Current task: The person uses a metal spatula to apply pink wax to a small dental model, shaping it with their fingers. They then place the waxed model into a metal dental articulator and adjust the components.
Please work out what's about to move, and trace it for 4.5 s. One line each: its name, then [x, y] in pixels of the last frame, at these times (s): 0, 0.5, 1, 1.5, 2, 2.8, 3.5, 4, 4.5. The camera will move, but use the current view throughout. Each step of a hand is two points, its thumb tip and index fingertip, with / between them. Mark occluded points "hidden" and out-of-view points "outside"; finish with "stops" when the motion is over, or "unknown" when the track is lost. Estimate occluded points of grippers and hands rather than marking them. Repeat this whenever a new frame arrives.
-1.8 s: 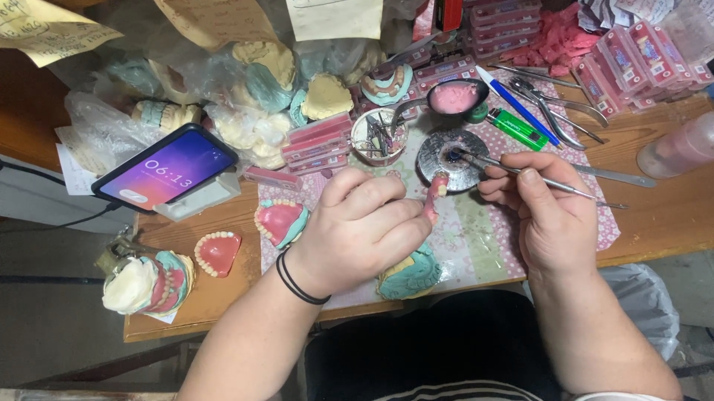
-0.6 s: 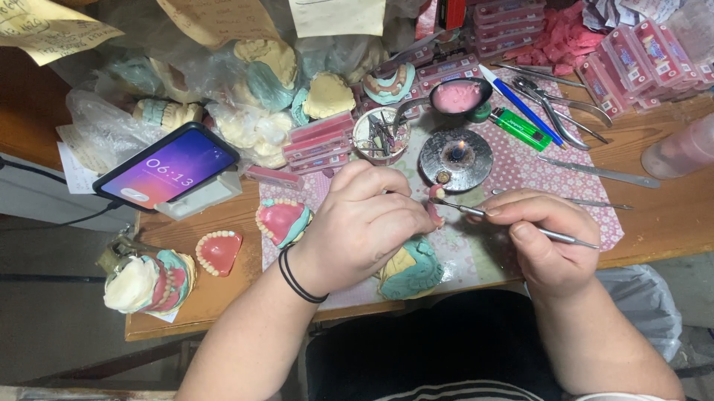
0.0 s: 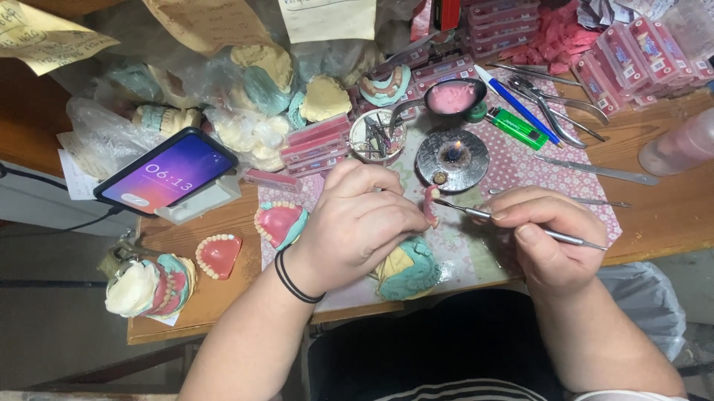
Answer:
metal wax spatula: [520, 225] [536, 220] [540, 224] [542, 225] [517, 231] [493, 248] [494, 248] [503, 245] [520, 236]
right hand: [518, 227]/[499, 220] [540, 223]/[520, 215] [548, 229]/[525, 218] [550, 229]/[531, 220] [515, 233]/[496, 224] [481, 247]/[470, 235] [490, 257]/[476, 237] [498, 248]/[482, 232] [521, 238]/[503, 226]

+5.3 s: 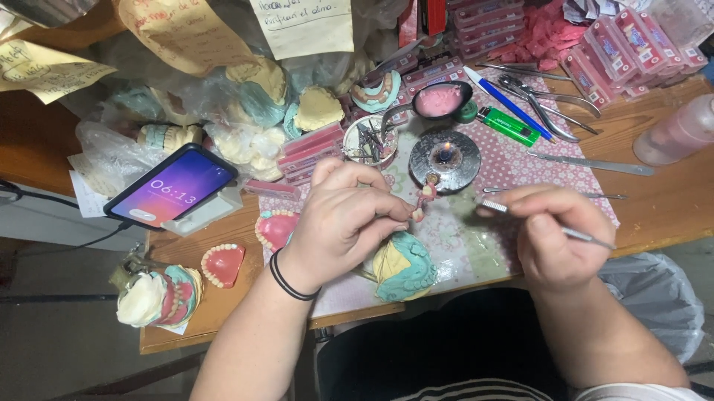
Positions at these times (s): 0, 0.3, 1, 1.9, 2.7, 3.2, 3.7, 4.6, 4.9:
metal wax spatula: [540, 223] [514, 171] [510, 172] [514, 127] [505, 125] [508, 163] [499, 183] [504, 179] [504, 181]
small pink wax partial denture: [422, 202] [419, 196] [413, 195] [403, 203] [409, 200] stops
left hand: [405, 218]/[403, 217] [402, 217]/[408, 179] [395, 210]/[391, 202] [392, 227]/[392, 220] [393, 220]/[398, 213] stops
right hand: [531, 216]/[515, 210] [514, 168]/[500, 158] [508, 169]/[498, 159] [519, 119]/[505, 115] [511, 114]/[501, 114] [531, 149]/[515, 156] [515, 176]/[500, 175] [520, 169]/[503, 171] [523, 170]/[503, 174]

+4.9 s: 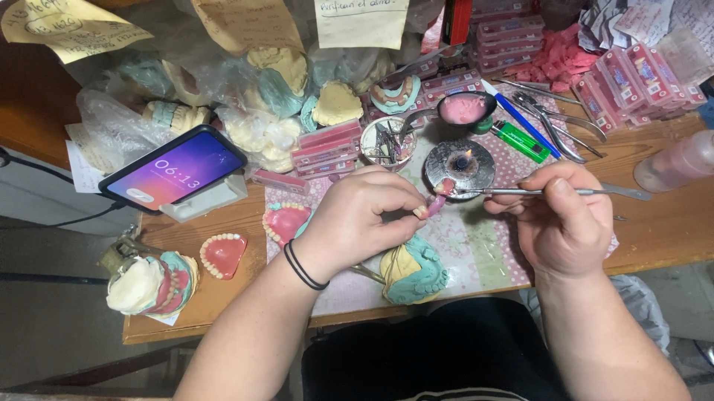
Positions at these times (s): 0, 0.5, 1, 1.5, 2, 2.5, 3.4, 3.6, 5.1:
metal wax spatula: [530, 192] [534, 191] [531, 190] [531, 208] [535, 197] [559, 144] [516, 225] [516, 230] [493, 216]
small pink wax partial denture: [436, 203] [439, 204] [439, 206] [439, 204] [441, 206] [426, 195] [431, 196] [432, 195] [437, 231]
left hand: [419, 218]/[426, 213] [419, 222]/[426, 214] [421, 222]/[428, 217] [420, 220]/[426, 214] [425, 223]/[430, 217] [418, 217]/[417, 209] [422, 210]/[420, 210] [416, 207]/[415, 209] [432, 217]/[445, 206]
right hand: [551, 182]/[528, 185] [558, 182]/[534, 182] [555, 183]/[529, 180] [542, 204]/[517, 199] [554, 194]/[527, 185] [557, 134]/[541, 127] [504, 252]/[481, 231] [476, 251]/[479, 234] [439, 231]/[472, 223]

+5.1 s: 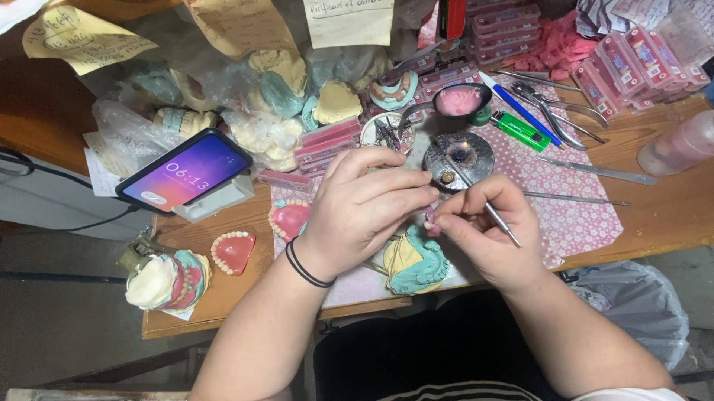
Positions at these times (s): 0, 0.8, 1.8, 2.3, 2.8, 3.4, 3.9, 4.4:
metal wax spatula: [485, 205] [517, 171] [518, 170] [519, 170] [521, 171] [497, 206] stops
small pink wax partial denture: [430, 221] [420, 194] [412, 193] [412, 193] [416, 197] [420, 203] [420, 207] [421, 210]
left hand: [421, 206]/[435, 195] [405, 179]/[416, 174] [400, 183]/[412, 172] [403, 186]/[406, 156] [404, 184]/[417, 181] [405, 190]/[421, 188] [407, 192]/[423, 190] [410, 192]/[427, 195]
right hand: [434, 222]/[465, 213] [528, 167]/[503, 156] [525, 167]/[513, 161] [523, 166]/[511, 161] [522, 166]/[510, 159] [505, 213]/[486, 206] stops

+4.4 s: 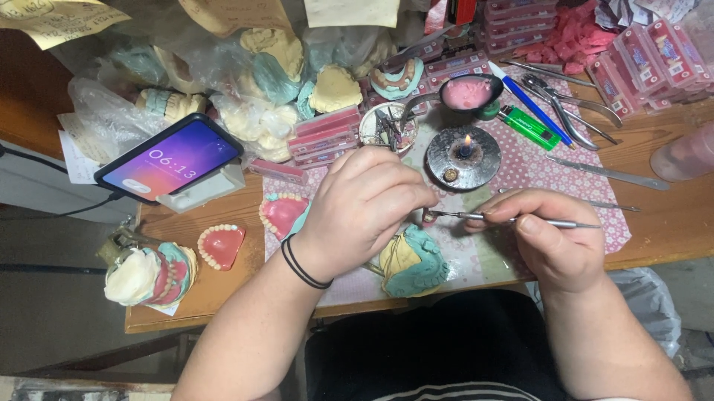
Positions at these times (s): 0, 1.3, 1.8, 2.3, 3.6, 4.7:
metal wax spatula: [514, 219] [526, 221] [537, 223] [571, 172] [538, 170] [538, 170]
small pink wax partial denture: [426, 214] [435, 217] [437, 205] [402, 183] [410, 235] [416, 259]
left hand: [415, 194]/[433, 198] [416, 198]/[431, 199] [413, 190]/[422, 188] [399, 168]/[392, 164] [412, 249]/[434, 227] [407, 293]/[406, 277]
right hand: [518, 224]/[494, 215] [535, 223]/[507, 215] [548, 223]/[519, 217] [556, 230]/[562, 139] [428, 248]/[417, 224] [468, 231]/[467, 215]

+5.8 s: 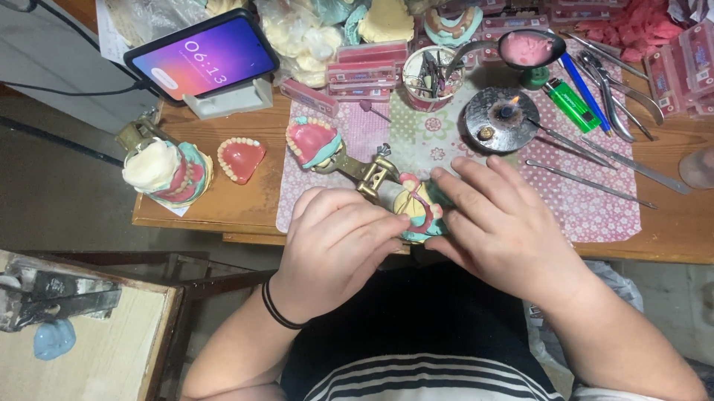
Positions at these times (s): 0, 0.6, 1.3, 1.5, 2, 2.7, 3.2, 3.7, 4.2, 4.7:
small pink wax partial denture: [424, 207] [419, 211] [420, 209] [431, 203] [457, 206] [454, 207] [455, 207] [453, 209] [456, 205] [457, 187]
left hand: [401, 237]/[404, 221] [400, 245]/[399, 229] [398, 241]/[399, 227] [408, 235]/[414, 221] [435, 228]/[442, 218] [431, 224]/[441, 221] [431, 224]/[438, 216] [431, 226]/[427, 219] [448, 223]/[442, 225] [445, 199]/[449, 196]
right hand: [420, 240]/[453, 218] [430, 249]/[449, 221] [491, 241]/[506, 243] [583, 280]/[585, 277] [633, 292]/[655, 306] [458, 246]/[450, 183] [467, 213]/[445, 186] [467, 214]/[444, 188] [563, 166]/[564, 166] [646, 179]/[636, 159]

